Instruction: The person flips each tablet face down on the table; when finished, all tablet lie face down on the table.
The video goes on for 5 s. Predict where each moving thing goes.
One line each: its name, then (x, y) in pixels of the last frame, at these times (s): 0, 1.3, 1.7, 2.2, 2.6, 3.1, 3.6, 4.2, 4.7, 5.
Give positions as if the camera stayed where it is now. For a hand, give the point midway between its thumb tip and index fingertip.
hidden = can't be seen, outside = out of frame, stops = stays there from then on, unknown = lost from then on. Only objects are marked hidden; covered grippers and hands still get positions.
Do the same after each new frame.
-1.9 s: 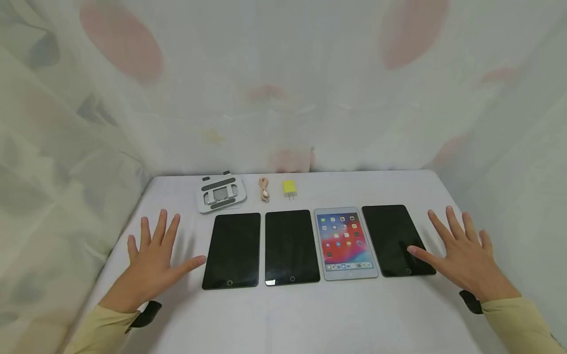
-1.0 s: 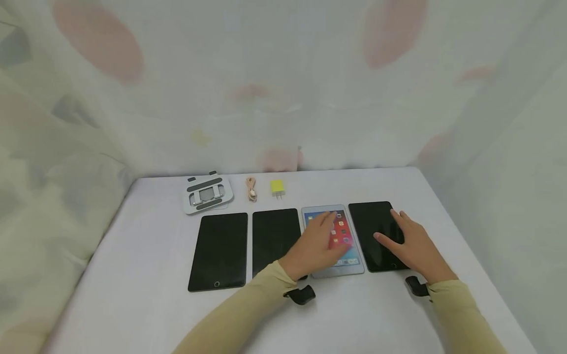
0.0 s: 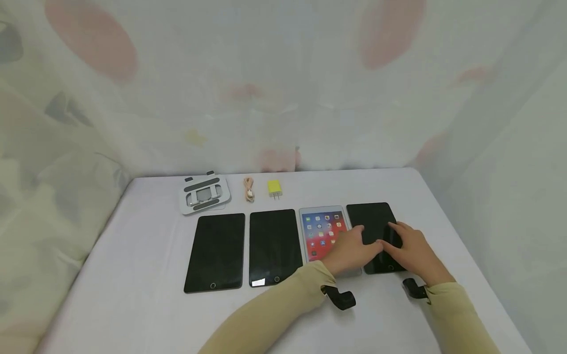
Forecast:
dark gray tablet with black front: (377, 237) (380, 234) (379, 234) (377, 234) (375, 234) (371, 234) (369, 231) (372, 230) (382, 230) (388, 231)
left hand: (368, 236) (363, 224) (365, 227) (362, 220) (361, 217) (359, 213) (353, 213) (361, 224) (364, 234) (364, 236)
right hand: (381, 234) (377, 231) (373, 232) (368, 231) (367, 231) (365, 228) (364, 226) (370, 222) (390, 219) (401, 220)

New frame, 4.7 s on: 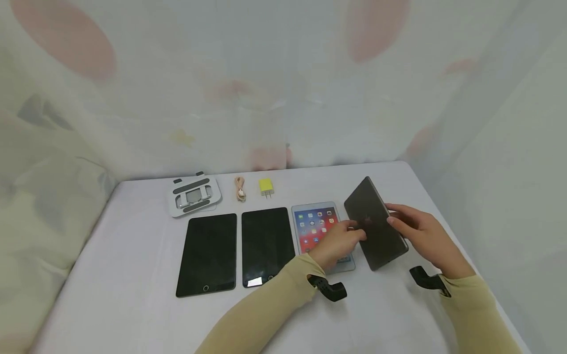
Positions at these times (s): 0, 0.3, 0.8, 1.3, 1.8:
right hand: (382, 213) (393, 214) (397, 220) (391, 225) (390, 226)

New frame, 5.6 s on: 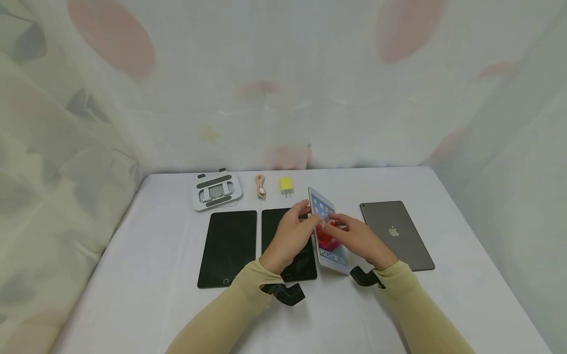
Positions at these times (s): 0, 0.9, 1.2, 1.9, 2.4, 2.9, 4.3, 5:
gold tablet with white front: (328, 232) (326, 232) (325, 231) (323, 229) (322, 230) (324, 230) (344, 234) (345, 236)
left hand: (308, 207) (311, 208) (311, 206) (310, 206) (313, 206) (316, 206) (320, 227) (321, 229)
right hand: (320, 221) (315, 221) (315, 221) (315, 219) (314, 218) (316, 217) (354, 219) (355, 223)

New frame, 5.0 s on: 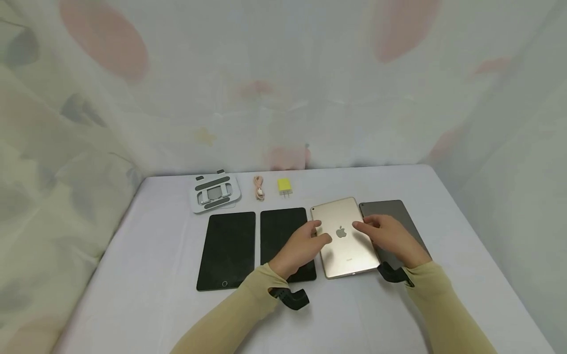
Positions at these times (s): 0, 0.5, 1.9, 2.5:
left hand: (319, 230) (320, 230) (320, 229) (265, 225)
right hand: (354, 223) (352, 227) (350, 232) (315, 220)

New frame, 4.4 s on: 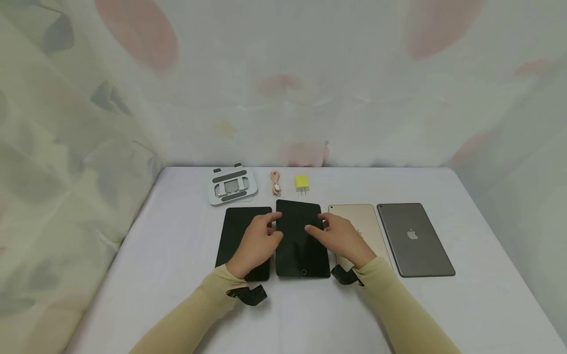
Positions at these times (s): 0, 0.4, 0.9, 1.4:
left hand: (273, 223) (270, 220) (268, 217) (267, 213)
right hand: (307, 223) (306, 224) (302, 225) (296, 226)

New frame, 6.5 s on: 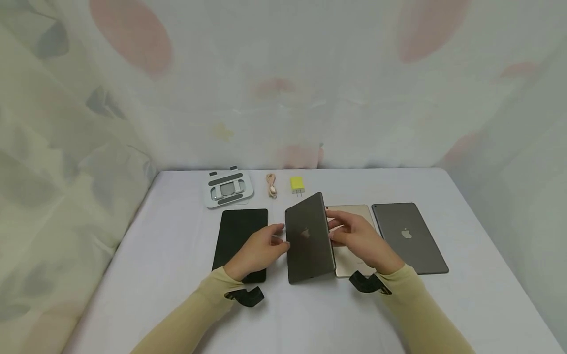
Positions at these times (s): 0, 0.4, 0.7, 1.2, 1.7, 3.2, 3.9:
gray tablet with black front: (309, 238) (305, 240) (302, 241) stops
left hand: (280, 235) (278, 239) (276, 239) (276, 240) (275, 239) (266, 235) (212, 243)
right hand: (320, 224) (318, 227) (316, 229) (316, 231) (314, 233) (303, 232) (246, 233)

